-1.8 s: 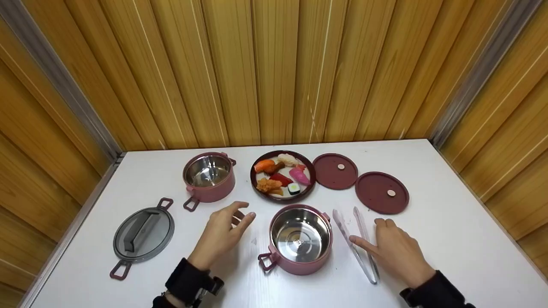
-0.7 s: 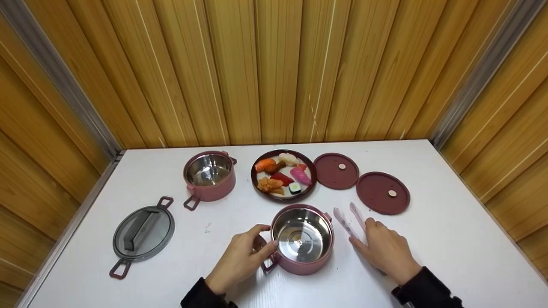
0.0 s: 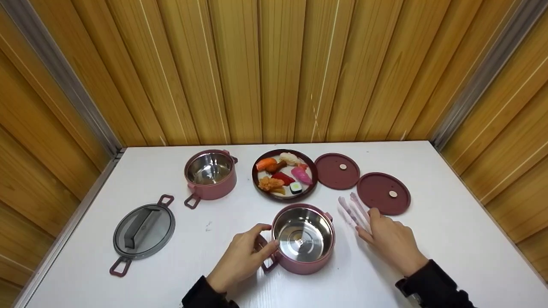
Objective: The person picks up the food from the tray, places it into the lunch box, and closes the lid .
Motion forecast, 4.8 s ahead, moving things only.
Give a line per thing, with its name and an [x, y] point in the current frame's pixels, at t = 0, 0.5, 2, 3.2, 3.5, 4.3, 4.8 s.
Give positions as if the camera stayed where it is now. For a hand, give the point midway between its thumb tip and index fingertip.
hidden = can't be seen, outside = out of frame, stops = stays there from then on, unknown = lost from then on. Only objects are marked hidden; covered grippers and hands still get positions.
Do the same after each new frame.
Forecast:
light pink tongs: [360, 219] [359, 202] [315, 177] [314, 179] [316, 177] [323, 176] [329, 179]
right hand: [370, 228] [368, 212] [325, 184] [323, 185] [325, 184] [332, 184] [337, 183]

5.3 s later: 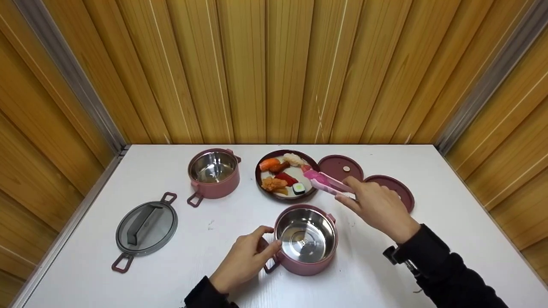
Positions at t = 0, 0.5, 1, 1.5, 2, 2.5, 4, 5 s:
light pink tongs: [337, 187] [338, 202] [336, 219] [324, 223] [319, 228] [319, 230] [321, 220] [323, 186]
magenta sushi piece: [316, 178] [315, 193] [312, 210] [306, 220] [302, 225] [303, 228] stops
right hand: [346, 197] [346, 208] [342, 224] [333, 229] [332, 239] [331, 240] [332, 229] [329, 193]

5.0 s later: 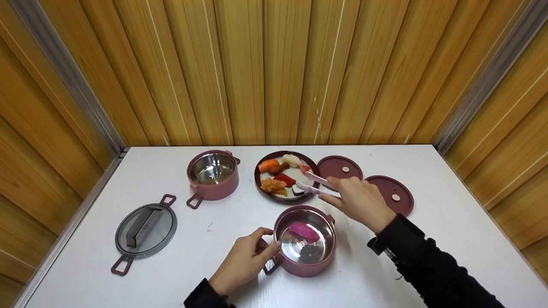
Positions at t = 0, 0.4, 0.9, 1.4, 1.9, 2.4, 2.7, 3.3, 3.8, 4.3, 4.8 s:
light pink tongs: [322, 187] [318, 175] [310, 167] [309, 165] [306, 165] [305, 166] [306, 165] [310, 166] [315, 164] [318, 162] [315, 165]
white shrimp sushi with red tail: [294, 161] [294, 161] [294, 161] [294, 161] [294, 161] [295, 161] [295, 161] [299, 160] [300, 157] [303, 155] [296, 158]
right hand: [328, 194] [325, 183] [322, 179] [318, 173] [314, 172] [313, 174] [315, 174] [320, 173] [324, 172] [327, 170] [324, 176]

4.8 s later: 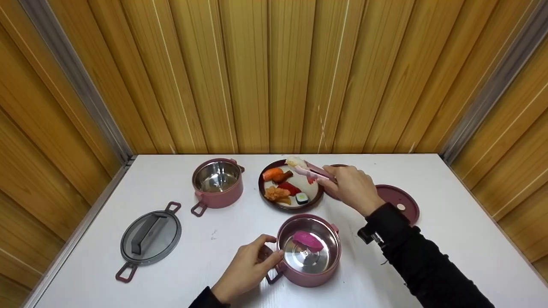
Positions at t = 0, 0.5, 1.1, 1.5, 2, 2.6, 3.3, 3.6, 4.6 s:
light pink tongs: [319, 174] [318, 180] [324, 192] [327, 206] [328, 225] [324, 241] [320, 246] stops
white shrimp sushi with red tail: [300, 167] [299, 172] [302, 186] [304, 202] [305, 222] [302, 241] [299, 246] stops
right hand: [327, 184] [327, 189] [333, 197] [336, 211] [337, 229] [331, 246] [326, 253] stops

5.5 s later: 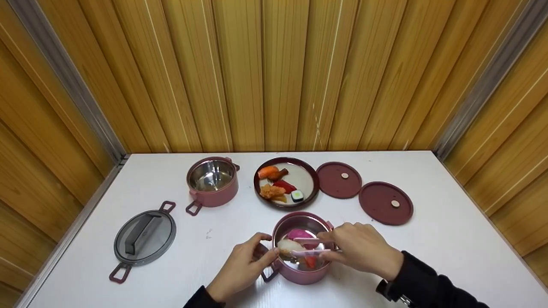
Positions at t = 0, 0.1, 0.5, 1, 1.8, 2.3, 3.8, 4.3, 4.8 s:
light pink tongs: [314, 247] [314, 247] [316, 246] [315, 239] [315, 211] [315, 194] [301, 185] stops
right hand: [320, 255] [320, 255] [322, 252] [321, 244] [321, 215] [321, 198] [308, 190] stops

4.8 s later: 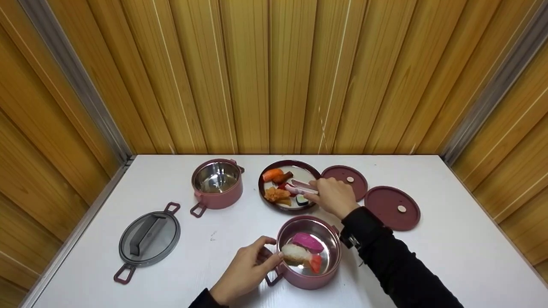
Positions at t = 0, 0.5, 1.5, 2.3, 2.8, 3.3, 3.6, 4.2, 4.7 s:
red tuna sushi piece: [288, 187] [288, 187] [288, 187] [288, 187] [288, 187] [295, 185] stops

